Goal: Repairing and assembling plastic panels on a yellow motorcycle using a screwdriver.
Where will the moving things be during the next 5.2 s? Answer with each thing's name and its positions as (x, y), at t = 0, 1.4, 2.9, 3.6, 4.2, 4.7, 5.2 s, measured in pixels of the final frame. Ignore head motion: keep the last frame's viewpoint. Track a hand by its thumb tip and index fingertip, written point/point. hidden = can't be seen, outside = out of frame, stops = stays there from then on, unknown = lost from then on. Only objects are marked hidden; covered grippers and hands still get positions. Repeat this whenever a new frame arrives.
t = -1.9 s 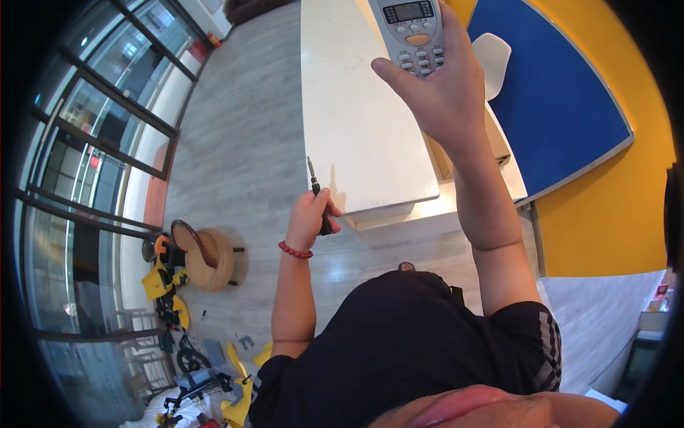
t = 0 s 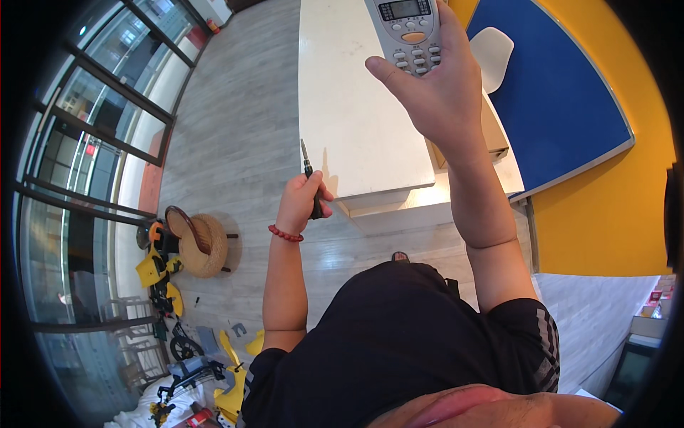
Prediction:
grey remote control: (409, 28) (374, 83) (331, 200) hidden hidden hidden hidden
black L-shaped screwdriver: (310, 178) (309, 176) (293, 339) (259, 379) (262, 400) (286, 404) (317, 404)
left hand: (317, 172)/(323, 190) (316, 170)/(322, 186) (291, 342)/(300, 330) (333, 389)/(335, 381) (333, 410)/(338, 405) outside/(337, 426) outside
right hand: (380, 61)/(426, 2) (369, 98)/(383, 65) (314, 325)/(307, 321) (263, 375)/(271, 373) (263, 396)/(268, 391) (286, 403)/(287, 396) (320, 407)/(323, 401)

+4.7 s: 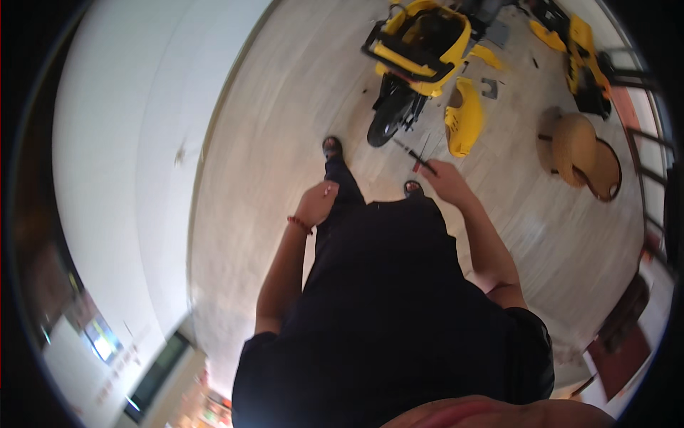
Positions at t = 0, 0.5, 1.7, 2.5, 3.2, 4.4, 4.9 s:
black L-shaped screwdriver: (418, 158) (381, 178) (276, 185) (270, 150) (407, 119) (410, 103) (410, 101)
left hand: (334, 186)/(336, 189) (301, 123)/(302, 125) (223, 92)/(222, 94) (241, 65)/(238, 62) (400, 103)/(409, 109) (412, 96)/(417, 103) (412, 94)/(416, 100)
right hand: (423, 170)/(428, 174) (378, 186)/(382, 190) (264, 194)/(260, 194) (260, 157)/(254, 160) (395, 123)/(398, 119) (402, 109)/(404, 108) (402, 108)/(404, 107)

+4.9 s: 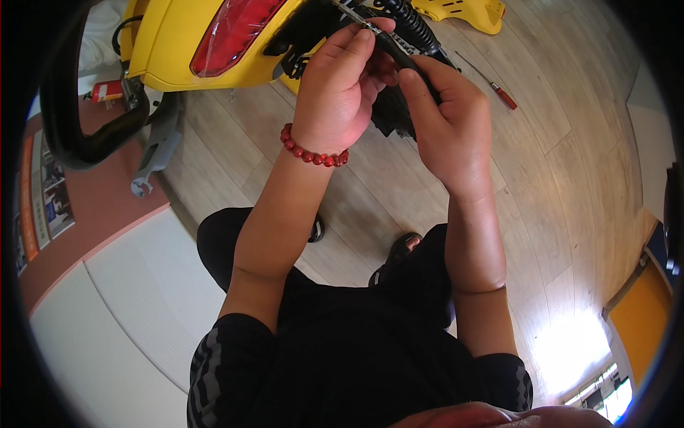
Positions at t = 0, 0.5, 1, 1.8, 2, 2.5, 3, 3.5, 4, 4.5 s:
black L-shaped screwdriver: (389, 46) (388, 52) (406, 53) (393, 69) (387, 68) (394, 62) (397, 57) (395, 53) (407, 53) (404, 51)
left hand: (364, 35)/(388, 27) (360, 29)/(385, 23) (368, 26)/(396, 30) (379, 33)/(401, 33) (380, 31)/(401, 31) (370, 35)/(383, 33) (389, 29)/(395, 22) (377, 40)/(387, 32) (392, 39)/(400, 30) (376, 34)/(392, 29)
right hand: (406, 78)/(404, 71) (402, 77)/(400, 73) (436, 70)/(409, 82) (422, 75)/(398, 85) (413, 91)/(409, 97) (417, 103)/(422, 79) (422, 101)/(432, 68) (454, 86)/(432, 71) (443, 86)/(429, 86) (442, 93)/(443, 78)

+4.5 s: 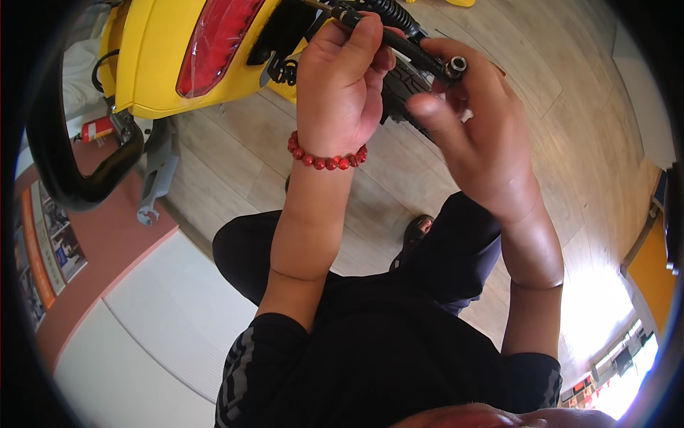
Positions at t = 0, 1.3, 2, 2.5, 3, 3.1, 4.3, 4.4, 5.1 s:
black L-shaped screwdriver: (389, 39) (378, 37) (374, 41) (368, 37) (367, 32) (376, 33) (374, 37) stops
left hand: (358, 26)/(373, 19) (352, 18)/(369, 11) (338, 20)/(353, 16) (335, 14)/(355, 18) (345, 21)/(361, 14) (351, 20)/(368, 17) (348, 13)/(372, 8) (349, 14)/(371, 9) (351, 13)/(375, 15)
right hand: (433, 75)/(431, 60) (432, 65)/(416, 78) (425, 70)/(430, 64) (403, 80)/(412, 74) (396, 86)/(417, 55) (406, 71)/(416, 69) (383, 64)/(413, 52) (384, 68)/(419, 74) (384, 61)/(412, 66)

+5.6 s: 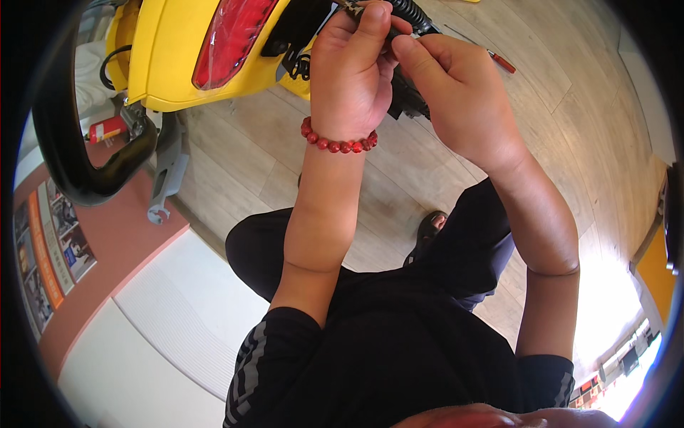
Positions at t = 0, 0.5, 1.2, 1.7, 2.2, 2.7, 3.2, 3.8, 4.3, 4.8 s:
black L-shaped screwdriver: (389, 33) (376, 93) (349, 89) (351, 89) (353, 88) (361, 86) (353, 96) stops
left hand: (365, 8)/(387, 13) (347, 75)/(379, 62) (325, 77)/(353, 63) (325, 76)/(340, 61) (330, 75)/(342, 57) (342, 78)/(354, 63) (331, 77)/(350, 61) (335, 83)/(341, 73) (340, 71)/(345, 69) (330, 86)/(336, 72)
right hand: (400, 47)/(409, 76) (391, 122)/(414, 123) (368, 119)/(385, 114) (374, 136)/(381, 99) (391, 111)/(396, 105) (400, 116)/(390, 104) (393, 111)/(385, 132) (393, 142)/(390, 116) (396, 128)/(388, 103) (401, 143)/(396, 108)

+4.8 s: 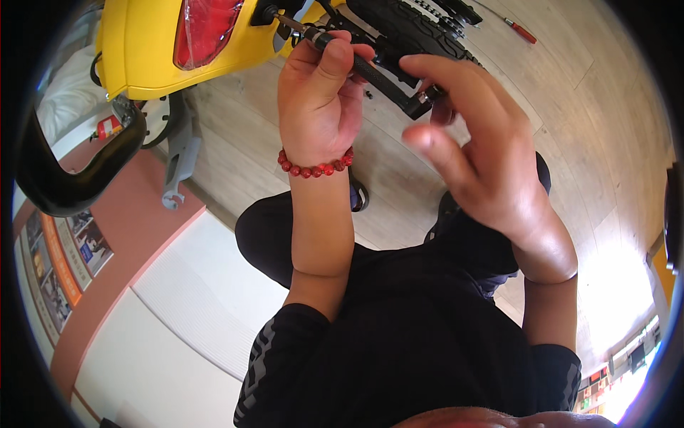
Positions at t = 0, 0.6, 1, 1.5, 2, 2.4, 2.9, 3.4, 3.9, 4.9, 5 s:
black L-shaped screwdriver: (355, 62) (361, 48) (351, 58) (361, 54) (357, 61) (361, 54) (360, 40) (355, 52) (348, 57) (355, 54) (354, 53)
left hand: (331, 50)/(338, 35) (337, 42)/(350, 27) (331, 41)/(344, 28) (347, 42)/(355, 25) (332, 52)/(347, 32) (342, 43)/(346, 28) (331, 33)/(352, 21) (321, 40)/(350, 32) (320, 44)/(352, 38) (326, 40)/(351, 37) (327, 40)/(351, 39)
right hand: (417, 110)/(410, 71) (445, 60)/(400, 90) (414, 93)/(397, 67) (412, 96)/(390, 95) (401, 112)/(405, 67) (421, 96)/(412, 85) (440, 59)/(402, 81) (428, 55)/(380, 98) (387, 95)/(378, 85) (408, 88)/(406, 80) (407, 90)/(404, 79)

